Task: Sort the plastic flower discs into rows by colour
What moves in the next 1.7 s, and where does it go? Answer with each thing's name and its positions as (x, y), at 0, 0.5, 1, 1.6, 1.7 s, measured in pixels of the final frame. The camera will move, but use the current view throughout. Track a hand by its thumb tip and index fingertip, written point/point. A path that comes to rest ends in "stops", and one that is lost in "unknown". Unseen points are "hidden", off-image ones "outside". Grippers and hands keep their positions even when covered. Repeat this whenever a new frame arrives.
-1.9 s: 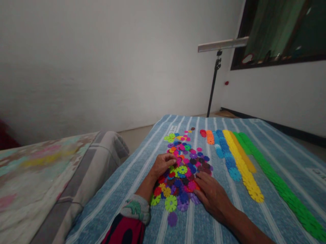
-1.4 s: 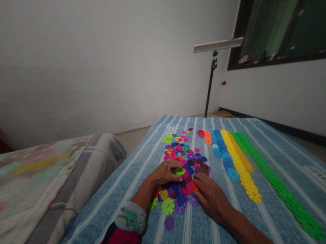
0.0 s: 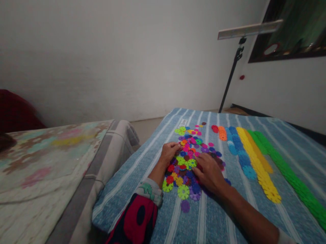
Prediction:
lime green flower disc: (192, 163) (194, 160) (190, 159) (186, 158) (191, 154)
right hand: (194, 167)/(194, 164) (191, 161)/(194, 162) (179, 166)/(183, 163) (186, 161)/(188, 158) (190, 157)/(193, 155)

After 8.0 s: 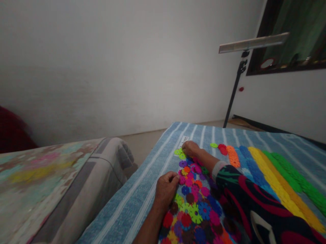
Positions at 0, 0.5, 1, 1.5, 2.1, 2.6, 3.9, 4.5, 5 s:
lime green flower disc: (182, 149) (180, 148) (177, 150) (210, 141) (212, 143) (215, 145) (215, 145) hidden hidden
lime green flower disc: hidden hidden hidden (184, 155) (184, 155) (184, 155) (181, 155) (207, 141) (212, 144)
right hand: (186, 151)/(183, 151) (177, 150)/(178, 147) (175, 152)/(176, 150) (210, 142)/(208, 140) (209, 145)/(210, 143) unknown

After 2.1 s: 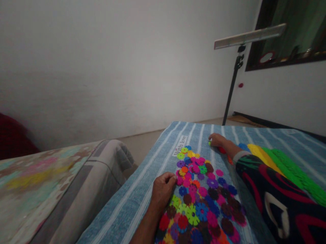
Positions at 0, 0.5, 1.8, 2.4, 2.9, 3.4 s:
lime green flower disc: (181, 156) (181, 156) (178, 156) (205, 141) (211, 143) hidden

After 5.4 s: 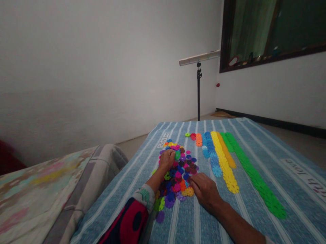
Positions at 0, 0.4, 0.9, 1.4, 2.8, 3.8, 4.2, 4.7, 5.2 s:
green flower disc: (177, 155) (198, 180) (271, 201) (282, 206) (286, 221) stops
small stack of lime green flower discs: hidden hidden hidden hidden (160, 172) (171, 174) (172, 174) (173, 174) (175, 169)
left hand: (174, 152)/(176, 156) (194, 175)/(197, 180) (195, 181)/(198, 182) (191, 180)/(195, 183) (173, 193)/(174, 181) (166, 179)/(168, 178) (173, 177)/(169, 179) (172, 177)/(169, 172) (177, 169)/(174, 164)
right hand: (193, 181)/(189, 184) (199, 178)/(196, 183) (275, 197)/(269, 202) (282, 201)/(273, 196) (191, 184)/(191, 187) (192, 185)/(191, 188) (192, 185)/(191, 188) (192, 185)/(190, 188) (192, 180)/(189, 181)

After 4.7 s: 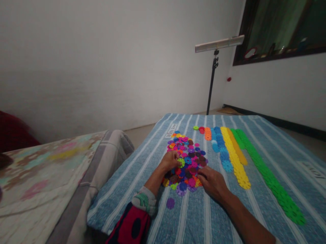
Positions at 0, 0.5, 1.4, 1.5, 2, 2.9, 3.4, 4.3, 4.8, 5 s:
small stack of lime green flower discs: (181, 163) (184, 158) (186, 164) (185, 164) (188, 152) (193, 129) stops
left hand: (180, 165)/(177, 160) (185, 158)/(183, 153) (186, 161)/(186, 154) (186, 161)/(186, 154) (181, 153)/(178, 149) (168, 152)/(168, 153) (168, 153)/(167, 154) (168, 160)/(167, 159) (171, 158)/(168, 158) (171, 154)/(169, 156)
right hand: (199, 175)/(197, 177) (201, 170)/(197, 171) (190, 167)/(184, 160) (189, 166)/(185, 160) (189, 156)/(187, 153) (195, 130)/(194, 128) (196, 130)/(194, 128) (186, 141)/(186, 142) (176, 157)/(176, 157) (174, 157)/(174, 160)

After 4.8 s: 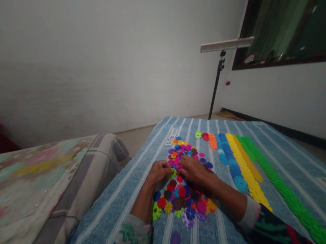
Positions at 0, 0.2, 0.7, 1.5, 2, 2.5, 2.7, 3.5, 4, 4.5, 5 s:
lime green flower disc: (173, 174) (175, 171) (196, 138) (197, 136) (199, 136) (199, 136) (199, 136) hidden hidden hidden hidden
lime green flower disc: (156, 211) (156, 211) (156, 211) (156, 211) (156, 211) (155, 213) (155, 213) (197, 135) stops
left hand: (174, 171)/(170, 172) (175, 168)/(172, 169) (167, 163)/(167, 168) (164, 165)/(165, 170) (165, 163)/(165, 168) (165, 161)/(164, 165) (165, 161)/(164, 166) (164, 162)/(164, 168) (164, 162)/(164, 168) (165, 161)/(165, 165) (165, 161)/(165, 165)
right hand: (180, 170)/(179, 169) (177, 169)/(178, 174) (199, 138)/(197, 140) (199, 139)/(197, 140) (176, 171)/(178, 172) (154, 222)/(157, 209) (155, 216)/(158, 211) (201, 135)/(200, 137) (201, 135)/(201, 136) (188, 176)/(187, 176) (188, 204)/(185, 194)

